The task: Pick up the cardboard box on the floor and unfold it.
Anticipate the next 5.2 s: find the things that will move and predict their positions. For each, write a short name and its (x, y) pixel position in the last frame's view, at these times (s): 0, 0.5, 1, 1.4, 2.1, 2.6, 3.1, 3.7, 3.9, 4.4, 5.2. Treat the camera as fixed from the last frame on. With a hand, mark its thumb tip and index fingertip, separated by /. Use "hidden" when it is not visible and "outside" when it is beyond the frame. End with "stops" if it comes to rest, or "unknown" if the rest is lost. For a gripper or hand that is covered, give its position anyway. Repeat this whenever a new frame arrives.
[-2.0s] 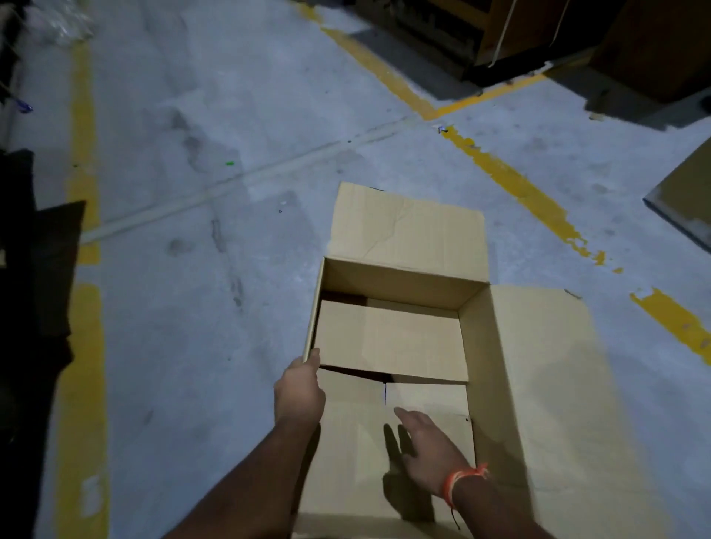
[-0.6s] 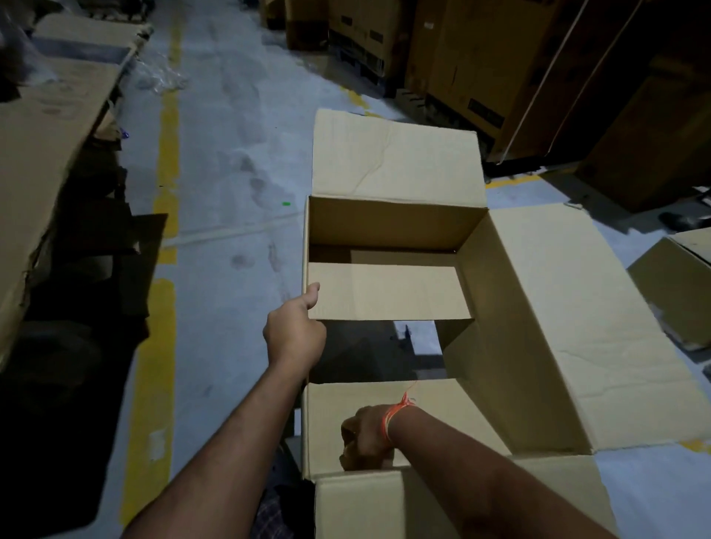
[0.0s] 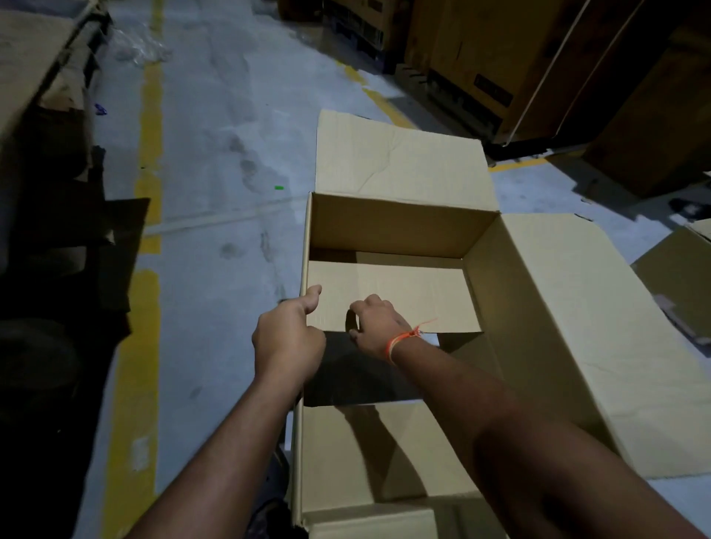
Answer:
brown Flipkart cardboard box: (428, 350) (447, 351) (421, 343) (401, 363) (407, 379) (421, 402) (432, 386) (436, 396) (438, 389) (451, 393) (465, 406)
left hand: (299, 319)/(292, 269) (308, 330)/(328, 279) (298, 330)/(313, 283) (303, 329)/(299, 296) (321, 375)/(300, 324) (340, 431)/(330, 410) (372, 383)/(361, 348) (366, 377)/(355, 349) (369, 375)/(356, 346) (383, 368)/(368, 335) (381, 344)/(331, 333)
right hand: (352, 332)/(354, 307) (351, 280)/(365, 263) (356, 418)/(359, 400) (386, 459)/(402, 454) (449, 479)/(456, 477) (464, 500)/(478, 505) (455, 457)/(481, 484) (555, 367)/(554, 349) (571, 389)/(577, 374) (589, 383)/(593, 382) (579, 415)/(567, 406)

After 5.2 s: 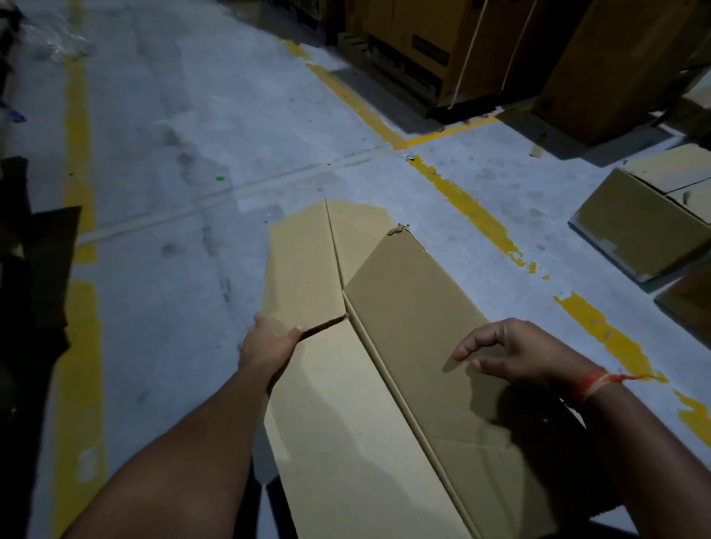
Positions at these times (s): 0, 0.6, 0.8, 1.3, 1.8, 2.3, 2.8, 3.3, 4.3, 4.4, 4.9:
brown Flipkart cardboard box: (378, 372) (384, 361) (376, 353) (339, 352) (327, 368) (328, 385) (320, 391) (312, 394) (317, 345) (310, 308) (219, 3)
left hand: (302, 324)/(257, 320) (287, 297)/(293, 294) (290, 288)/(298, 280) (275, 319)/(282, 306) (309, 301)/(285, 324) (268, 358)/(264, 348) (269, 376)/(252, 340) (245, 386)/(235, 346) (246, 322)/(245, 279) (228, 280)/(226, 236) outside
right hand: (473, 365)/(459, 359) (483, 363)/(447, 343) (496, 384)/(461, 353) (408, 490)/(374, 374) (318, 495)/(305, 400) (340, 462)/(338, 429) (389, 370)/(393, 349) (382, 367)/(389, 344) (376, 300)/(372, 271) (370, 257)/(365, 228) outside

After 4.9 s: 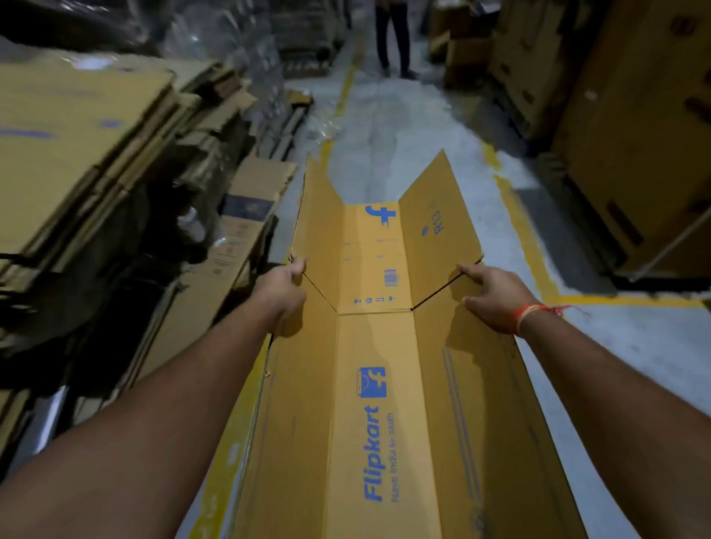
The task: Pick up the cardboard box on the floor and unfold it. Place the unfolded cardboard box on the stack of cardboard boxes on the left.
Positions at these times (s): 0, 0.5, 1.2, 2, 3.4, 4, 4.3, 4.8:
brown Flipkart cardboard box: (380, 350) (254, 199) (52, 126) outside outside outside hidden hidden
left hand: (290, 301)/(302, 254) (78, 147)/(75, 85) outside outside outside (187, 119)/(197, 111) (299, 207)/(311, 200) (524, 352)/(546, 351)
right hand: (470, 303)/(463, 266) (331, 77)/(303, 34) (67, 4)/outside outside outside (220, 127)/(228, 135) (332, 222)/(341, 223) (554, 431)/(565, 420)

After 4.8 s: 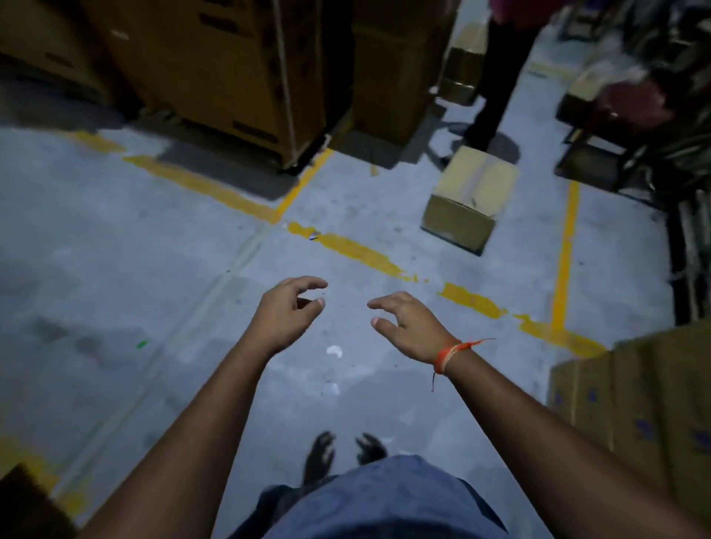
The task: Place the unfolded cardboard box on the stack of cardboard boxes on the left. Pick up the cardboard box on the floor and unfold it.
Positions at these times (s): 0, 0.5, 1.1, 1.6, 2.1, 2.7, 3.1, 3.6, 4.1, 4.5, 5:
brown Flipkart cardboard box: (683, 417) (683, 417) (683, 417) outside outside outside outside (482, 417) (479, 515) (480, 525) (443, 462)
left hand: (320, 301)/(328, 287) (507, 287)/(512, 276) (661, 325)/(644, 298) outside outside outside (656, 367)/(631, 313) (432, 423)/(402, 390) (436, 497)/(401, 464) (432, 507)/(399, 476) (406, 457)/(379, 429)
right hand: (374, 319)/(369, 305) (549, 335)/(547, 322) (705, 382)/(707, 372) outside outside outside outside (498, 413)/(509, 370) (496, 489)/(496, 436) (492, 488)/(496, 440) (460, 448)/(466, 409)

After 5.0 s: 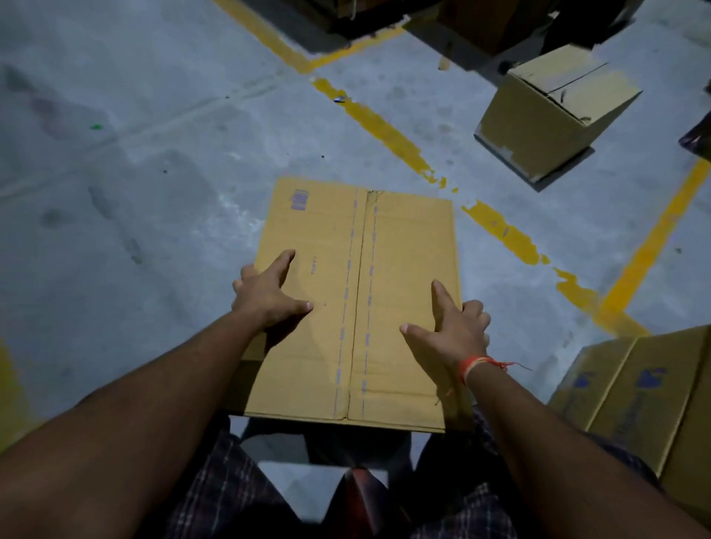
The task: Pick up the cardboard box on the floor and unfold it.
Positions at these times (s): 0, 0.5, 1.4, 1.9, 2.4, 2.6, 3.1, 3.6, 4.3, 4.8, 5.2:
brown Flipkart cardboard box: (358, 302) (343, 269) (392, 270) (399, 252) (326, 250) (333, 264) (384, 279) (388, 286) (368, 274) stops
left hand: (313, 302)/(291, 248) (283, 263)/(274, 211) (360, 266)/(338, 232) (313, 227)/(322, 202) (275, 225)/(284, 195) (308, 186)/(291, 156) (341, 236)/(333, 244) (334, 248)/(323, 261) (304, 246)/(285, 245) (318, 256)/(299, 248) (317, 244)/(309, 271)
right hand: (404, 325)/(439, 280) (403, 284)/(432, 253) (459, 270)/(463, 229) (463, 274)/(481, 221) (380, 275)/(403, 251) (394, 261)/(409, 254) (461, 277)/(476, 225) (496, 319)/(482, 268) (438, 282)/(454, 270) (420, 299)/(439, 288) (423, 286)/(426, 297)

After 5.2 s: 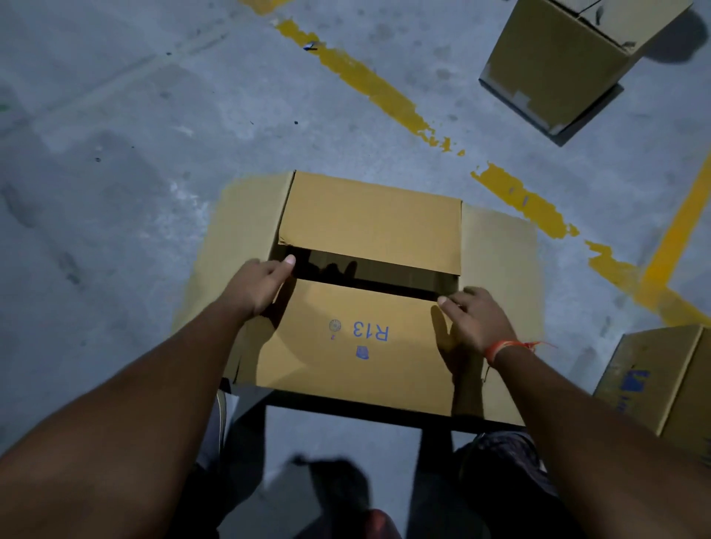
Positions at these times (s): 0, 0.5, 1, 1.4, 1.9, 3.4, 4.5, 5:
brown Flipkart cardboard box: (364, 291) (357, 341) (357, 332) (361, 313) (370, 279) (378, 294) (398, 257) (365, 290)
left hand: (292, 253)/(287, 284) (338, 399)/(324, 435) (338, 397)/(331, 420) (293, 323)/(325, 334) (332, 148)/(331, 137) (183, 288)/(208, 212) (162, 276)/(199, 190) (189, 265)/(219, 207)
right hand: (440, 296)/(442, 305) (400, 448)/(369, 445) (388, 463)/(366, 430) (407, 351)/(400, 341) (434, 180)/(444, 158) (268, 392)/(288, 360) (283, 220)/(298, 181) (350, 348)/(353, 304)

